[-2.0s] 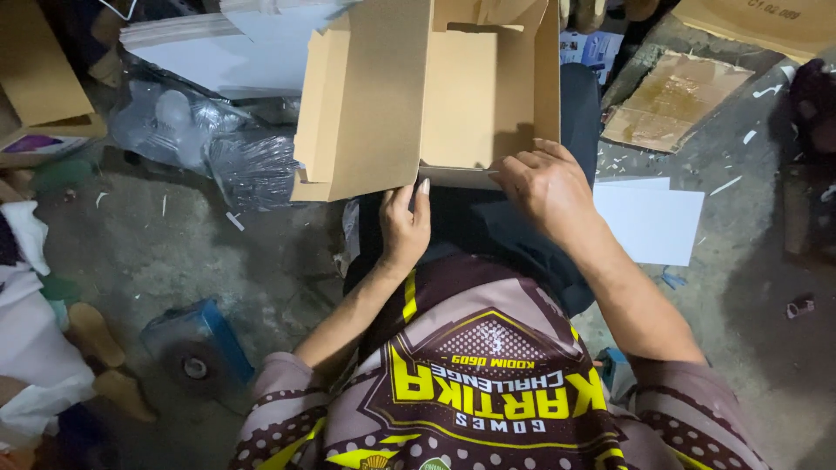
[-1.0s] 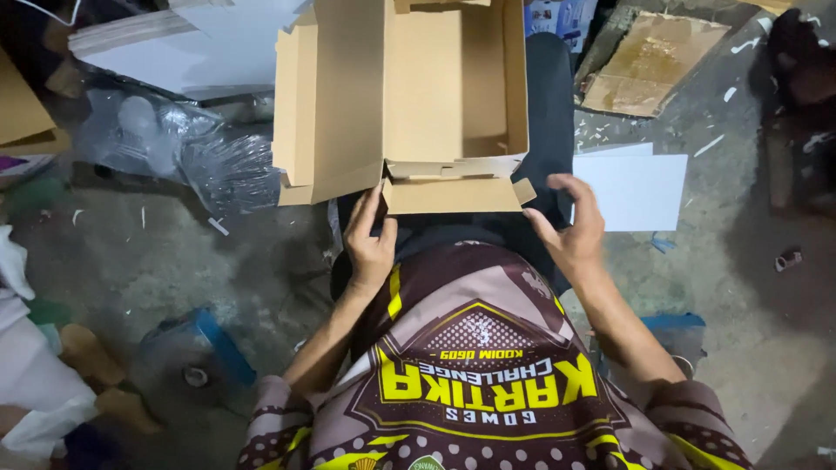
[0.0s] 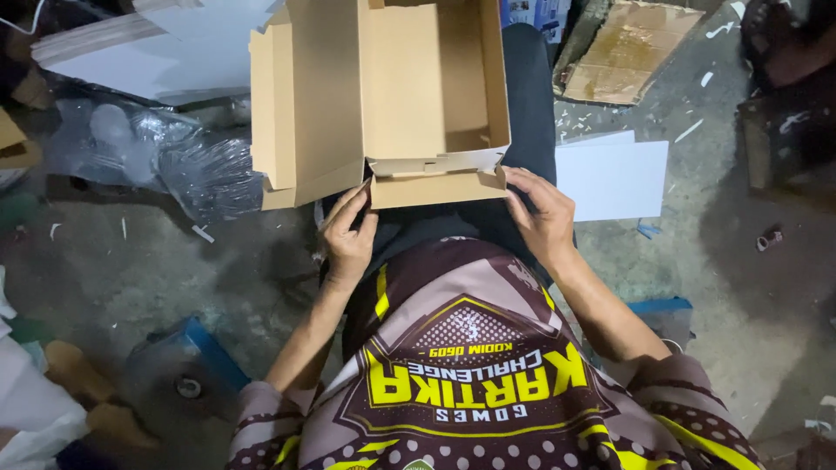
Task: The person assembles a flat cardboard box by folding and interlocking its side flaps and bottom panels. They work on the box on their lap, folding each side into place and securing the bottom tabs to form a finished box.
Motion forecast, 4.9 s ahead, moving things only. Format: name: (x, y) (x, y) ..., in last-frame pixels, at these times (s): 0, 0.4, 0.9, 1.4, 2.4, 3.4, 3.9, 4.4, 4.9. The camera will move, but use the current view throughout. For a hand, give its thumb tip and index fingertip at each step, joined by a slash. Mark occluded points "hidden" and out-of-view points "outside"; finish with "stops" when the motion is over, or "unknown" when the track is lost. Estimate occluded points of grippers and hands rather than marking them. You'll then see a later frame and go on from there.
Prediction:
brown and white cardboard box: (402, 91) (401, 95) (400, 93) (403, 88) (398, 83) (402, 78) (403, 71) (399, 64) (397, 72)
left hand: (372, 205)/(370, 190) (373, 202)/(368, 190) (370, 185)/(362, 172) (374, 184)/(371, 170) (372, 176)/(366, 176) (361, 143)/(365, 154) (371, 166)/(367, 161) (375, 172)/(369, 164) (342, 201)/(360, 198)
right hand: (507, 190)/(503, 178) (505, 188)/(501, 177) (503, 177)/(505, 163) (503, 173)/(504, 160) (505, 161)/(500, 134) (505, 154)/(516, 149) (491, 158)/(504, 156) (473, 5)/(489, 16) (504, 20)/(488, 27)

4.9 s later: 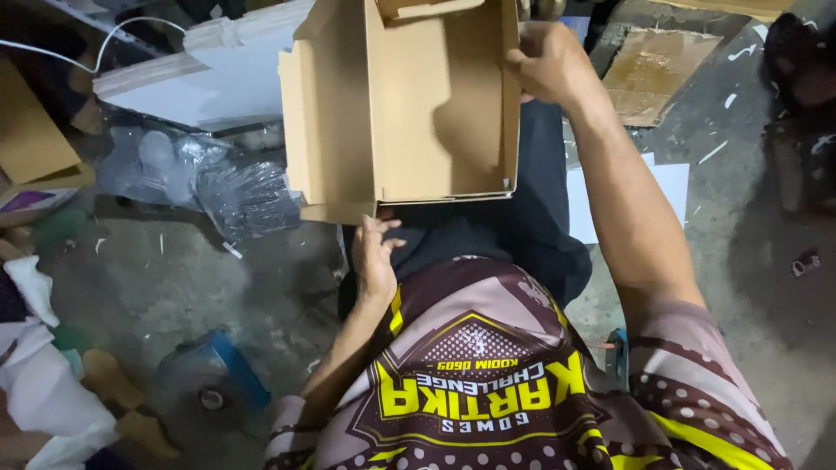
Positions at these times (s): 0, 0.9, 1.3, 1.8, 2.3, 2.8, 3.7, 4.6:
brown and white cardboard box: (415, 104) (430, 91) (449, 109) (445, 117) (444, 123) (453, 123) stops
left hand: (363, 223)/(379, 220) (285, 61)/(289, 46) (324, 69)/(334, 56) (317, 121)/(324, 105) (345, 217)/(350, 227) stops
right hand: (515, 57)/(501, 63) (569, 139)/(585, 114) (525, 194)/(538, 189) (464, 206)/(457, 207) (464, 211)/(457, 207) (449, 221)/(444, 207) (359, 213)/(361, 212) (365, 226)/(370, 222)

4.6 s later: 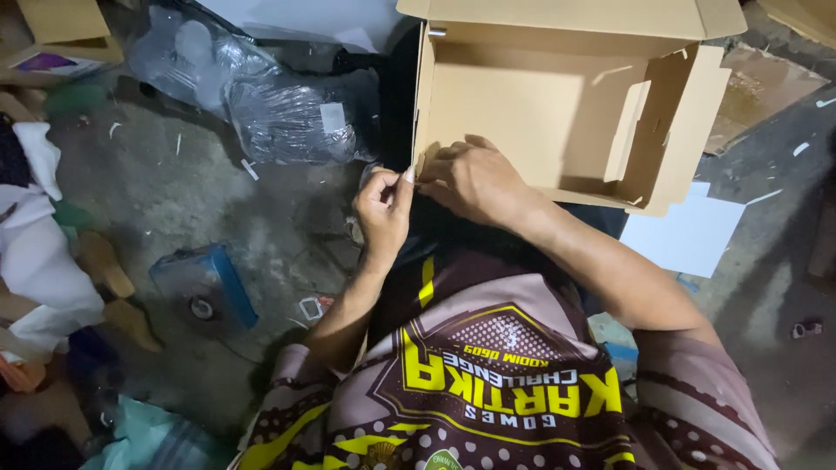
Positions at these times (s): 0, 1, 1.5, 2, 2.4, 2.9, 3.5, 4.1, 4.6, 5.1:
brown and white cardboard box: (556, 99) (545, 103) (546, 104) (543, 103) (544, 104) (544, 101) (547, 98) (537, 106) (527, 107) (616, 86)
left hand: (409, 175)/(406, 187) (413, 99)/(405, 70) (415, 99)/(414, 70) (415, 89)/(417, 79) (416, 93)/(417, 83) (413, 97)/(413, 97) (412, 97)/(416, 93) (412, 94)/(415, 74) (406, 103)/(403, 80) (410, 130)/(415, 108)
right hand: (423, 189)/(427, 185) (424, 216)/(430, 214) (434, 212)/(433, 200) (421, 69)/(432, 78) (423, 65)/(437, 73) (419, 64)/(436, 54) (430, 57)/(443, 56) (735, 59)/(698, 71) (655, 35)/(635, 70) (766, 96)/(732, 119)

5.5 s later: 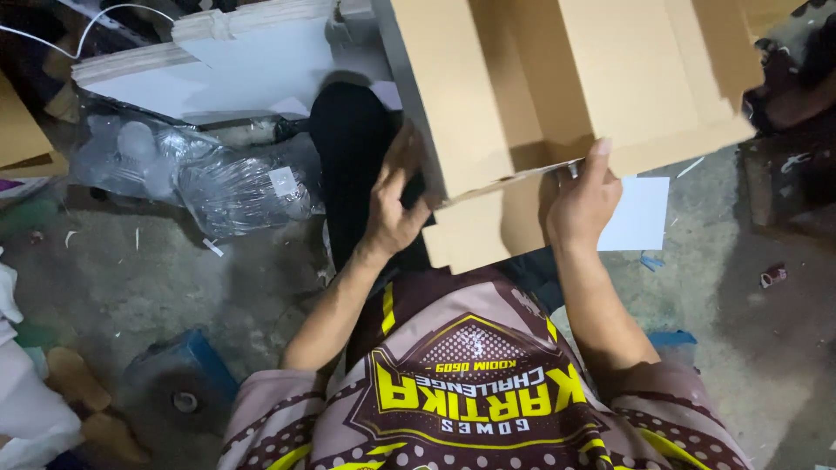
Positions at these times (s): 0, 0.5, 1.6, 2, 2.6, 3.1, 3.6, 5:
brown and white cardboard box: (542, 98) (481, 137) (481, 136) (478, 124) (479, 122) (485, 117) (482, 117) (463, 120)
left hand: (443, 192)/(421, 139) (382, 189)/(382, 157) (449, 162)/(443, 150) (451, 162)/(439, 176) (450, 169)/(452, 168) (449, 168)/(461, 167) (452, 166)/(463, 166) (392, 220)/(371, 192)
right hand: (603, 141)/(574, 136) (516, 183)/(510, 175) (485, 265)/(507, 241) (494, 205)/(508, 187) (485, 155)/(514, 129) (517, 183)/(525, 176) (501, 175)/(511, 176) (465, 165)/(463, 154)

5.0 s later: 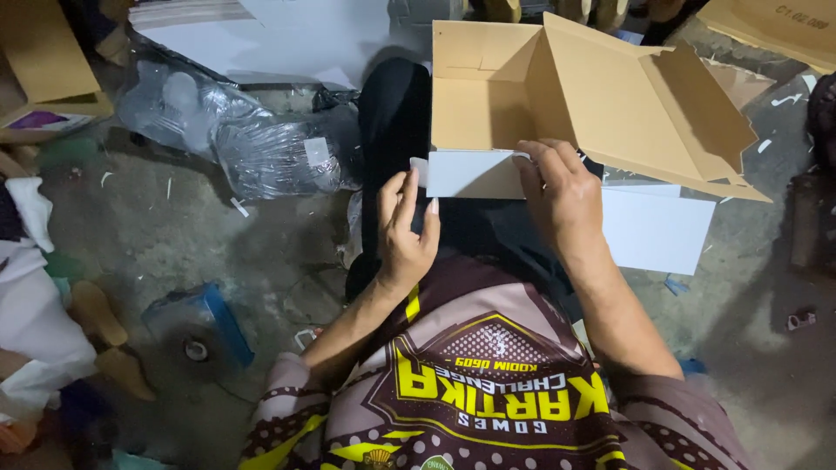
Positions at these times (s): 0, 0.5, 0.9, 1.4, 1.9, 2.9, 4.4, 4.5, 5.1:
left hand: (433, 203)/(417, 171) (435, 172)/(428, 160) (432, 176)/(423, 164) (431, 210)/(416, 194) (429, 209)/(417, 191) (423, 196)/(421, 176) (427, 197)/(424, 188) (428, 196)/(426, 187) (429, 181)/(424, 173)
right hand: (518, 157)/(518, 146) (524, 156)/(522, 148) (525, 161)/(521, 144) (575, 225)/(587, 223) (575, 217)/(588, 202) (567, 216)/(582, 199) (560, 209)/(565, 201) (559, 207)/(564, 201) (562, 193)/(570, 187)

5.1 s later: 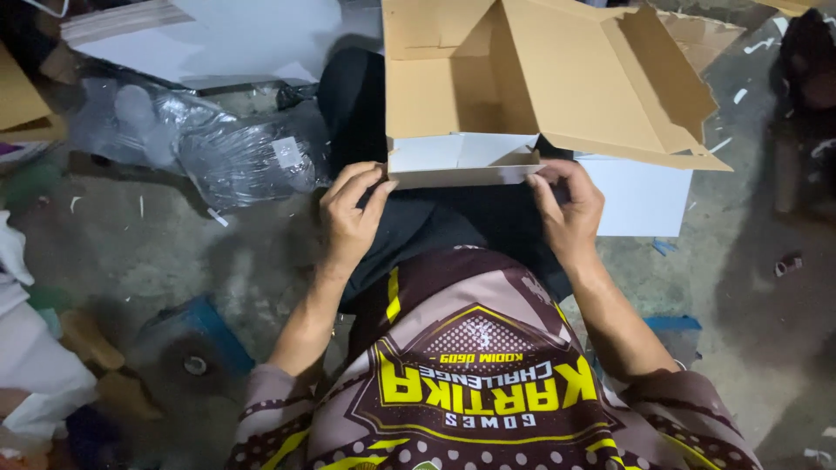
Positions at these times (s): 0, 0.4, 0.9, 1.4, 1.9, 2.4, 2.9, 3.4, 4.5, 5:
brown and white cardboard box: (486, 89) (484, 88) (484, 88) (485, 93) (484, 90) (483, 89) (482, 89) (490, 89) (487, 83) (485, 69)
left hand: (391, 180)/(384, 172) (392, 177)/(389, 157) (387, 168)/(393, 158) (387, 163)/(399, 127) (387, 165)/(400, 137) (384, 148)/(397, 134) (390, 151)/(394, 133) (389, 172)/(381, 155) outside (322, 68)/(321, 31)
right hand: (530, 175)/(538, 168) (534, 170)/(538, 155) (538, 162)/(534, 161) (537, 154)/(559, 149) (518, 162)/(519, 119) (517, 149)/(530, 121) (506, 149)/(517, 116) (521, 176)/(534, 165) (399, 168)/(420, 168) (490, 247)/(492, 235)

